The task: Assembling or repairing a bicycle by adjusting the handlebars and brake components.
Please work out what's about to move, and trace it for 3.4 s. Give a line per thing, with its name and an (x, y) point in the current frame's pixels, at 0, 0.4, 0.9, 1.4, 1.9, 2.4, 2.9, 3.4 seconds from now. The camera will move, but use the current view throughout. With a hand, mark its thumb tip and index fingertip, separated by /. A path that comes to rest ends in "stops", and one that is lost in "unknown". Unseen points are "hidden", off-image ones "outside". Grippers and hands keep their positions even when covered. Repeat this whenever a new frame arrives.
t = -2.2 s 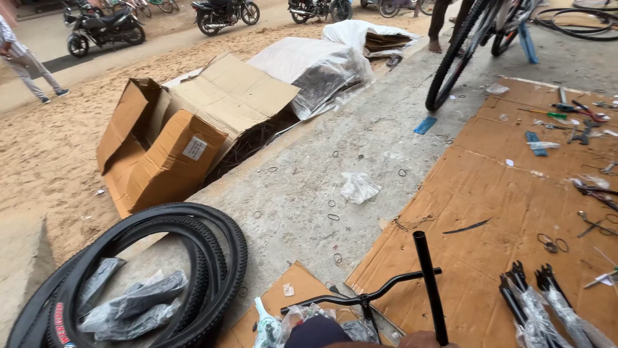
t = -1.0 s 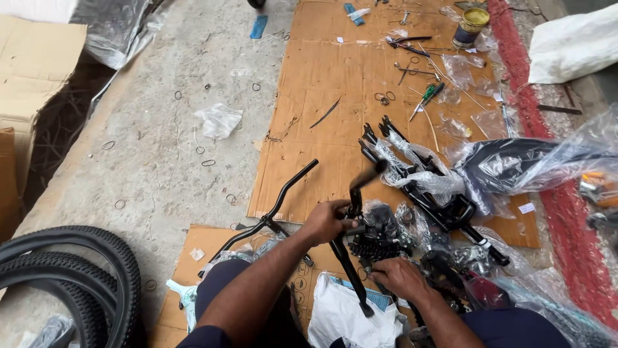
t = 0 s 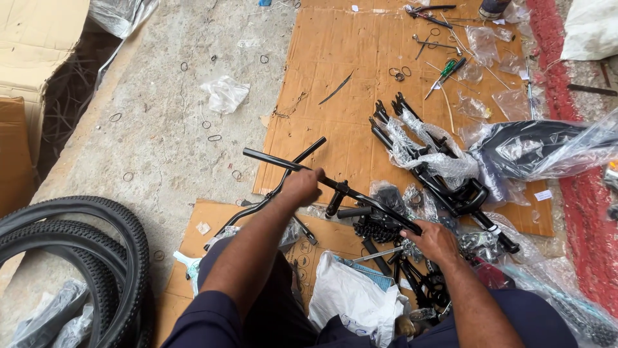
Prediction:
black handlebar with stem: (342, 189) (348, 185) (347, 189) (346, 186) (353, 196) (299, 179) (324, 209) (332, 211)
silver socket wrench: (377, 255) (377, 255) (377, 255) (377, 255) (377, 255) (366, 242) (389, 257) (385, 208)
left hand: (317, 189)/(320, 175) (272, 165)/(273, 142) (279, 167)/(265, 160) (279, 171)/(287, 150) (337, 175)/(343, 162) (333, 169)/(326, 170) (337, 228)/(331, 216) (339, 220)/(330, 210)
right hand: (400, 234)/(412, 234) (406, 233)/(421, 223) (404, 231)/(422, 225) (403, 231)/(419, 225) (383, 213)/(380, 225) (352, 257)/(354, 256) (370, 237)/(372, 239) (344, 217)/(352, 213)

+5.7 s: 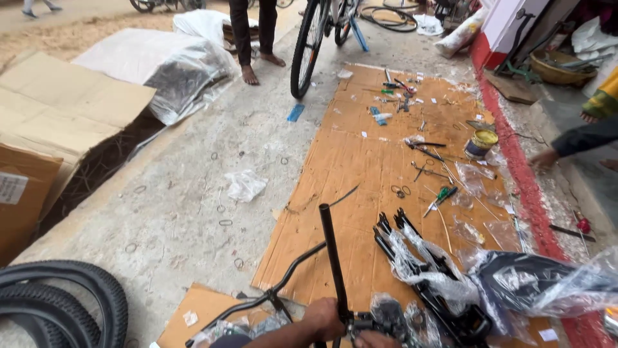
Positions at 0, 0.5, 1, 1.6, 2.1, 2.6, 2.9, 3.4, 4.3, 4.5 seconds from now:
silver socket wrench: hidden (376, 331) (358, 341) (402, 312) (389, 331) (359, 336) (402, 319) (386, 331) (396, 342) (408, 336)
left hand: (344, 328)/(336, 316) (345, 330)/(339, 320) (349, 326)/(341, 315) (349, 333)/(345, 321) (353, 328)/(347, 319) (355, 323)/(348, 315) (351, 335)/(346, 321) (347, 329)/(342, 321) (356, 334)/(352, 324) (354, 339)/(350, 327)

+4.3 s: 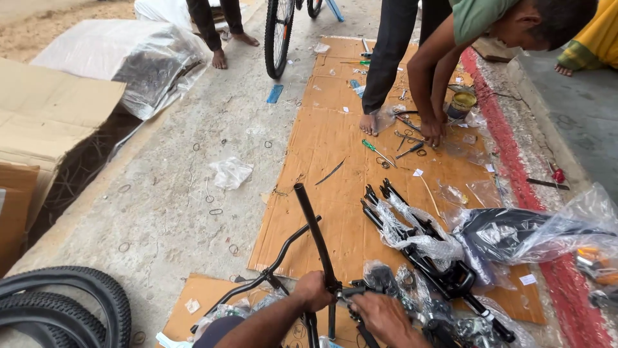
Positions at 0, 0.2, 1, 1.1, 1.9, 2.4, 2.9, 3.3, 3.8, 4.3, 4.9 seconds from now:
silver socket wrench: (372, 304) (382, 298) (340, 322) (339, 312) (364, 306) (344, 321) (397, 304) (384, 298) (372, 311) (346, 326) (387, 300)
right hand: (353, 304)/(353, 300) (358, 303)/(361, 302) (329, 321)/(335, 337) (329, 317)/(336, 328) (368, 317)/(387, 315) (331, 323)/(335, 333) (356, 308)/(359, 309) (359, 307)/(359, 303) (385, 326)/(412, 335) (340, 324)/(348, 338) (367, 307)/(368, 303)

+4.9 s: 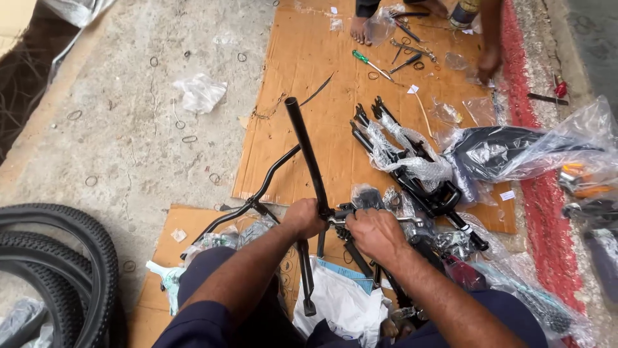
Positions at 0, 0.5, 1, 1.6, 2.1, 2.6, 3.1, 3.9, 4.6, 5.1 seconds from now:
silver socket wrench: (377, 221) (358, 236) (331, 243) (384, 223) (356, 236) (328, 242) (377, 233) (328, 233) (348, 226) (344, 240)
right hand: (356, 229)/(357, 225) (364, 248)/(391, 259) (321, 244)/(326, 255) (357, 229)/(367, 226) (367, 247)/(386, 256) (316, 244)/(324, 247) (345, 233)/(359, 233) (326, 232)/(338, 241) (353, 230)/(360, 232) (338, 249)/(356, 257)

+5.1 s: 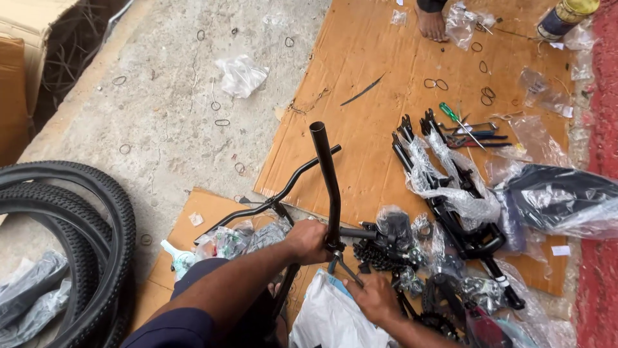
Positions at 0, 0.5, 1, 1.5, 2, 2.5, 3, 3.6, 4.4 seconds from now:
black handlebar with stem: (333, 242) (333, 246) (337, 247) (338, 248) (345, 254) (330, 285) (303, 244) (321, 235) (356, 218)
silver socket wrench: (351, 275) (349, 274) (390, 289) (372, 273) (377, 281) (351, 311) hidden hidden hidden
left hand: (333, 258)/(330, 246) (333, 259)/(331, 245) (336, 257)/(331, 247) (335, 258)/(330, 248) (341, 265)/(339, 252) (357, 245)/(358, 231) (325, 184)/(321, 190) (351, 183)/(339, 176) (364, 228)/(356, 201)
right hand: (342, 283)/(361, 296) (351, 278)/(351, 274) (361, 283)/(371, 286) (374, 283)/(392, 289) (383, 294)/(395, 297) (377, 318)/(383, 317) (379, 250)/(385, 228) (374, 249)/(382, 248) (385, 272)/(390, 250)

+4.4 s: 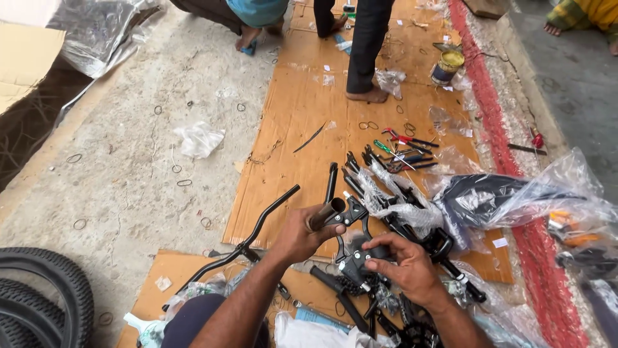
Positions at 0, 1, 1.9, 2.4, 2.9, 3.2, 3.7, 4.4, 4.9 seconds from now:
black handlebar with stem: (340, 217) (318, 221) (281, 245) (279, 237) stops
black brake lever: (361, 259) (363, 218) (379, 247) (347, 255) (351, 237) (353, 241) (355, 242) (310, 201) (323, 175)
left hand: (347, 230)/(335, 214) (327, 211)/(324, 214) (223, 226)/(227, 238) (330, 248)/(341, 259) (339, 241)/(335, 247) (343, 245)/(338, 248) (344, 248)/(338, 252) (316, 212)/(308, 210) (325, 184)/(318, 177)
right hand: (371, 266)/(371, 248) (354, 224)/(361, 204) (384, 232)/(378, 242) (347, 247)/(351, 253) (348, 255)/(349, 254) (352, 256)/(354, 253) (355, 257)/(357, 256) (406, 259)/(407, 247) (420, 181)/(427, 173)

